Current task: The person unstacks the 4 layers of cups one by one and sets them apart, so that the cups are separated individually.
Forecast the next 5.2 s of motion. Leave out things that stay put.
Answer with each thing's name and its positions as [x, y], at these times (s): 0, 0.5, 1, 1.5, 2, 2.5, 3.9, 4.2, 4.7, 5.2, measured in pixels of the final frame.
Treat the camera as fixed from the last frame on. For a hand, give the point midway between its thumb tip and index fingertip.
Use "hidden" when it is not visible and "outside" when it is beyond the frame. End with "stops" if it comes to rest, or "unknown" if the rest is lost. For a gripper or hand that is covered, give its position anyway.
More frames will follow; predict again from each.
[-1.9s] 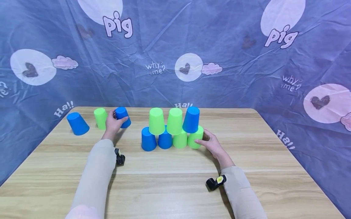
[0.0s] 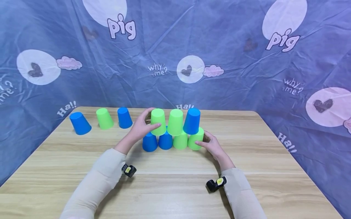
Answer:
green plastic cup: [159, 122] [155, 119] [128, 121] [98, 127] [75, 133] [64, 136] hidden [48, 139] stops
left hand: [162, 116] [156, 113] [127, 115] [96, 120] [70, 126] [58, 130] unknown

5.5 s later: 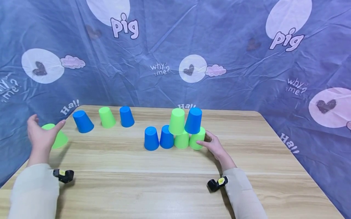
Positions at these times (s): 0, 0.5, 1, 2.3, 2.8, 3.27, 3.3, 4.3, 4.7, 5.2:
green plastic cup: [177, 122] [177, 122] [177, 122] [177, 122] [177, 122] [177, 122] [177, 122] [174, 118] [166, 116] [148, 114]
left hand: [48, 118] [67, 114] [95, 111] [151, 115] [168, 115] [178, 116] [178, 116] [177, 114] [168, 112] [148, 110]

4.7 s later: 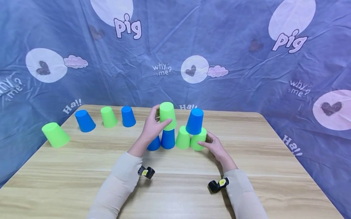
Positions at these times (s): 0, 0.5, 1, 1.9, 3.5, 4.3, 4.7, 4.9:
green plastic cup: [168, 116] [150, 114] [127, 119] [100, 126] [89, 132] stops
left hand: [169, 112] [150, 110] [126, 115] [98, 122] [86, 128] [87, 129] [86, 127] [86, 125]

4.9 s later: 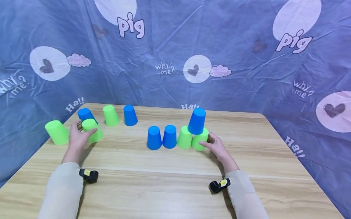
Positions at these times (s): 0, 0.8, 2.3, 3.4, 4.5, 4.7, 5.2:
blue plastic cup: [197, 122] [197, 122] [197, 122] [197, 122] [196, 120] [193, 119] [181, 122]
left hand: [88, 123] [90, 110] [164, 101] [198, 113] [199, 115] [197, 115] [186, 117]

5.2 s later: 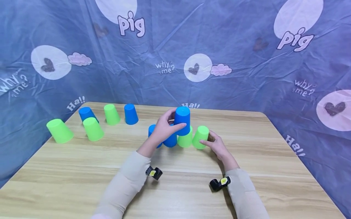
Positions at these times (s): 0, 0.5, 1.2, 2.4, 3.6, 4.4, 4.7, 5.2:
blue plastic cup: [182, 121] [168, 120] [139, 117] [121, 125] stops
left hand: [186, 116] [170, 115] [138, 112] [120, 121] [120, 122] [120, 121] [119, 119] [119, 113]

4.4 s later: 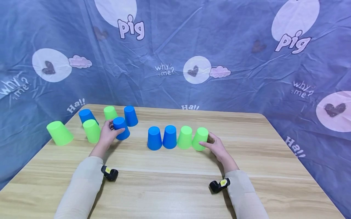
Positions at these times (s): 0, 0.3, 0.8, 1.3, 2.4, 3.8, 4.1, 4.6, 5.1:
blue plastic cup: [155, 138] [155, 138] [155, 138] [155, 138] [155, 138] [149, 139] [144, 139] [130, 141] [113, 145]
left hand: [119, 123] [119, 121] [118, 115] [130, 115] [156, 132] [152, 133] [145, 134] [131, 136] [111, 139]

